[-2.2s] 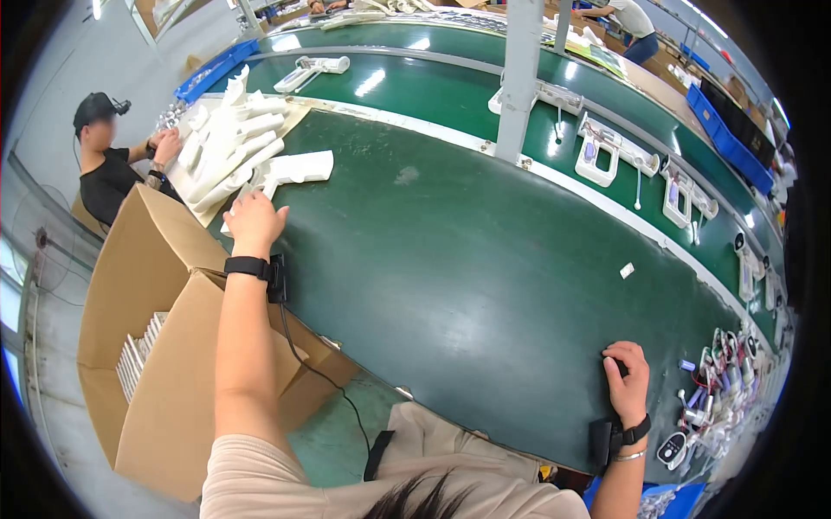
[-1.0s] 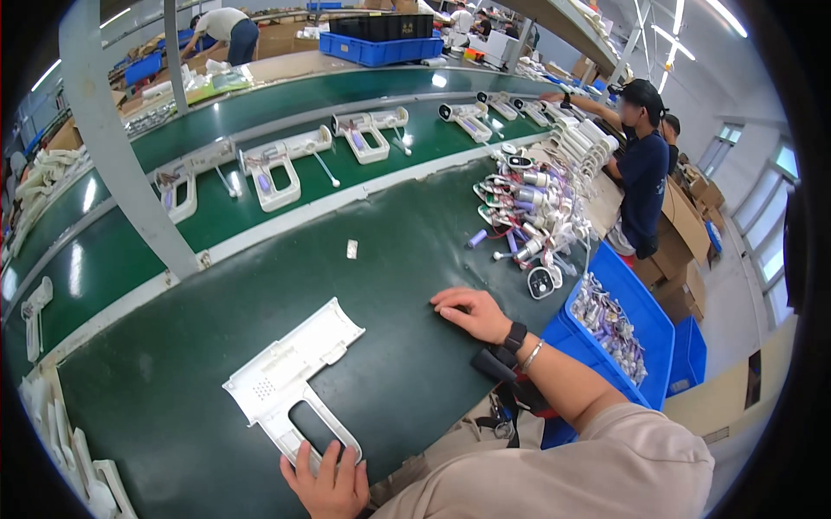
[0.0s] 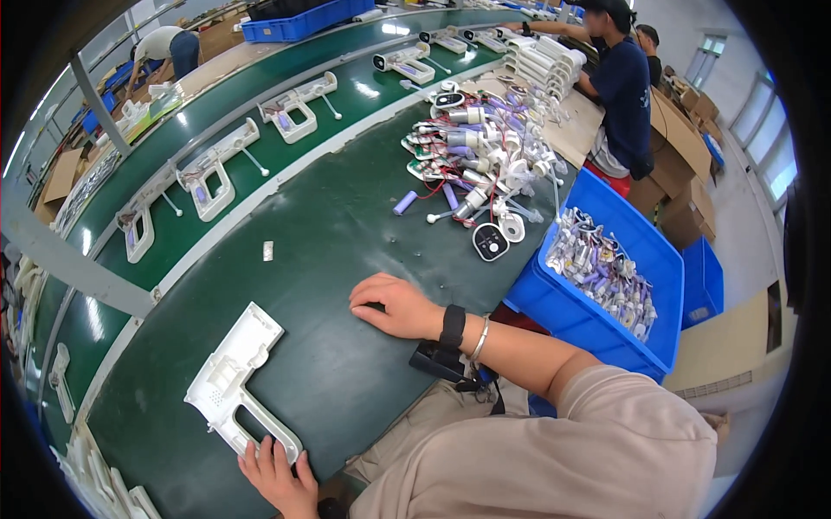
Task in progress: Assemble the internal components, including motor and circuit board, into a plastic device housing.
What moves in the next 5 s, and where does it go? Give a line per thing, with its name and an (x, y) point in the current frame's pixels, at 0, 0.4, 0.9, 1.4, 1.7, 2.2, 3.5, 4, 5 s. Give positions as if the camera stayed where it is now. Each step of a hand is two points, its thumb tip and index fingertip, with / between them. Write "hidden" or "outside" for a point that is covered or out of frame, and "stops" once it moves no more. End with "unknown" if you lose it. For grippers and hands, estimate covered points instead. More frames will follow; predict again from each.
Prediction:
white plastic housing half: (231, 374) (277, 323) stops
wired motor, circuit board and battery assembly: (480, 218) (480, 218) (470, 205) (448, 204) stops
wired motor, circuit board and battery assembly: (454, 108) (454, 108) (454, 108) (454, 108) (456, 97) (519, 22) (300, 250) (274, 273) (290, 254)
left hand: (299, 456)/(278, 441) (279, 448)/(254, 401) (436, 277)/(430, 211) (386, 193)/(375, 181) (351, 245)/(346, 225) (318, 168)/(313, 137) (254, 242)/(260, 228) (203, 241)/(214, 242) (221, 234)/(215, 231)
right hand: (357, 314)/(356, 309) (495, 219)/(490, 205) (471, 227)/(466, 203) (466, 96)/(458, 83) (460, 92)/(464, 92) outside (472, 258)/(466, 239) (322, 325)/(302, 297) (320, 302)/(323, 272)

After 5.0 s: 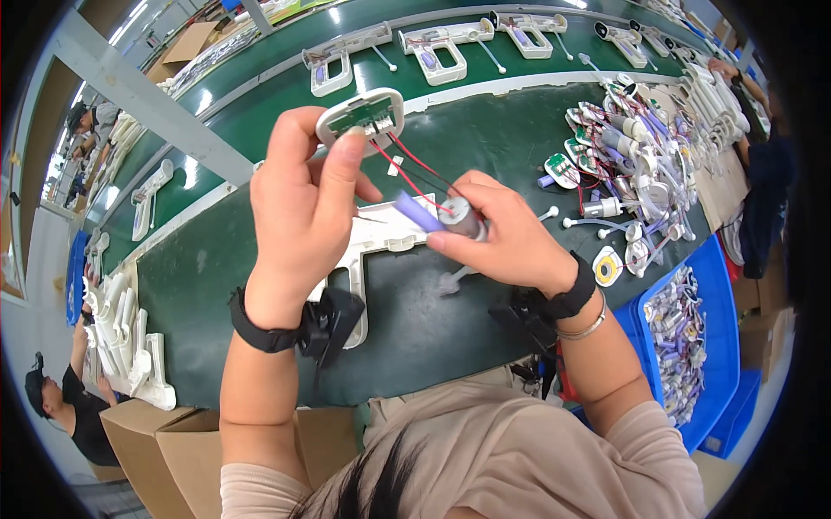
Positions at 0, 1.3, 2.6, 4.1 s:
white plastic housing half: (374, 234) (334, 252) (330, 255) (328, 259)
wired motor, circuit board and battery assembly: (422, 182) (334, 244) (325, 255) (305, 267)
left hand: (355, 135)/(348, 129) (292, 250)/(275, 217) (286, 269)/(276, 238) (325, 324)/(317, 302)
right hand: (431, 242)/(446, 212) (361, 246)/(361, 228) (361, 253)/(353, 234) (326, 273)/(328, 275)

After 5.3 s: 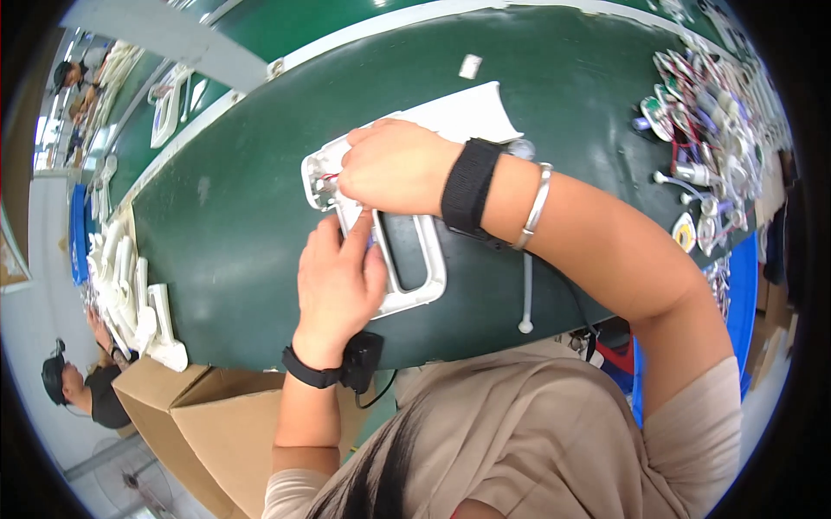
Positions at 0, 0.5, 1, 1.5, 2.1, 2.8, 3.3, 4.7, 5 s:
white plastic housing half: (383, 169) (400, 151) (400, 151) (400, 151) (400, 151) (407, 188) (408, 183) (409, 214) (411, 210)
wired motor, circuit board and battery assembly: (340, 184) (485, 189) (460, 190) (464, 182) (394, 160) (407, 165) (404, 159) (394, 187) (462, 155)
left hand: (368, 253)/(365, 215) (462, 212)/(463, 171) (482, 202)/(473, 194) (478, 204)/(468, 196) (453, 175)/(451, 137) (389, 221)/(355, 149) (389, 222)/(356, 149) (391, 243)/(367, 171) (458, 192)/(449, 173)
right hand: (376, 192)/(374, 183) (522, 171)/(515, 138) (510, 249)/(520, 209) (498, 206)/(502, 144) (480, 149)/(491, 109) (476, 110)/(510, 106) (481, 98)/(515, 104) (486, 187)/(478, 159) (504, 136)/(491, 122)

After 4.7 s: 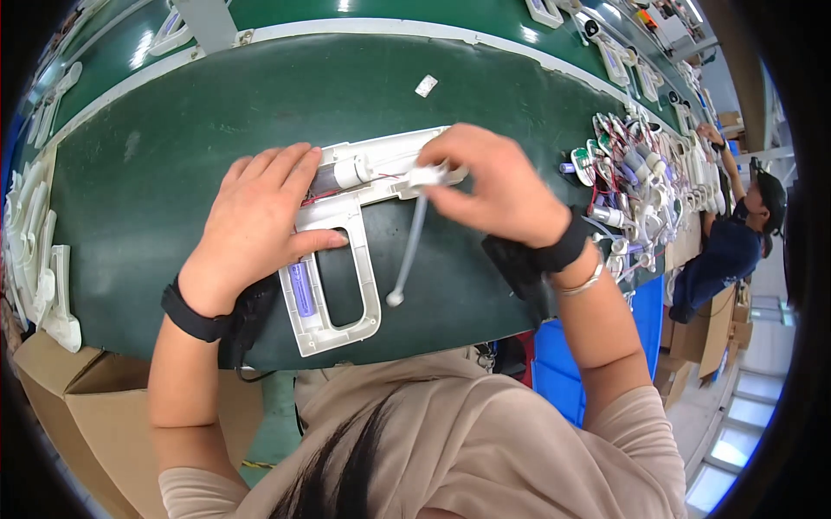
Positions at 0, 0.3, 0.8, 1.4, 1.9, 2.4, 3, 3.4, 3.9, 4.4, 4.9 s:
white plastic housing half: (344, 208) (347, 204) (347, 204) (347, 204) (342, 211) (345, 216) (342, 206) (321, 125) outside outside outside
wired motor, circuit board and battery assembly: (340, 175) (411, 168) (414, 191) (411, 187) (371, 171) (365, 183) (345, 190) (312, 115) outside outside outside
left hand: (320, 233)/(317, 154) (400, 193)/(394, 174) (375, 178)/(374, 178) (381, 188)/(380, 183) (311, 207)/(308, 182) (312, 225)/(310, 209) (348, 338)/(293, 245) (314, 221)/(267, 131) (449, 8)/outside (134, 175)/(102, 155) (78, 267)/(68, 272)
right hand: (429, 193)/(428, 166) (456, 150)/(446, 137) (446, 183)/(425, 162) (451, 226)/(425, 189) (388, 183)/(372, 150) (384, 188)/(370, 154) (401, 217)/(395, 208) (445, 187)/(452, 169) (414, 207)/(416, 197) (449, 196)/(447, 183) (436, 179)/(436, 176)

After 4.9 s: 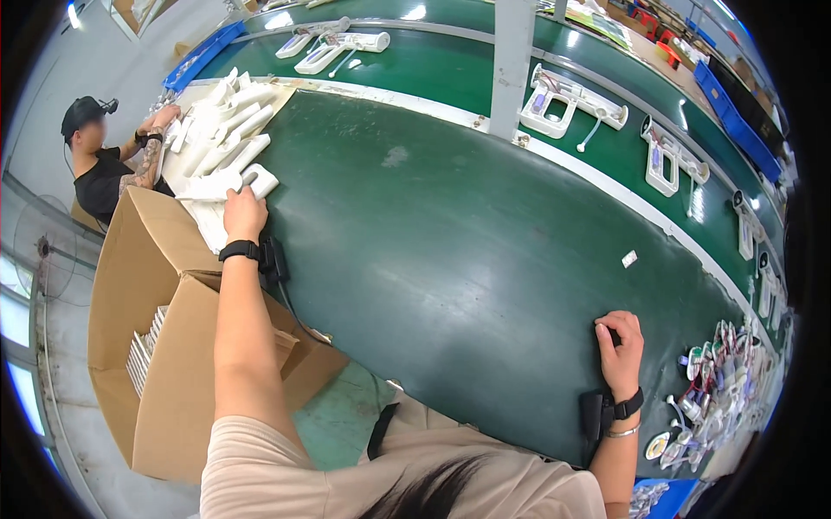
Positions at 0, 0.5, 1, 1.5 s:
white plastic housing half: (214, 188) (436, 286) (550, 332) (625, 309)
white plastic housing half: (255, 186) (255, 186) (518, 175) (485, 185)
left hand: (263, 200)/(249, 194) (473, 346)/(478, 336) (479, 239)/(479, 207) (519, 273)/(548, 218)
right hand: (600, 329)/(601, 326) (598, 327)/(600, 322) (529, 403)/(554, 372) (543, 376)/(562, 343)

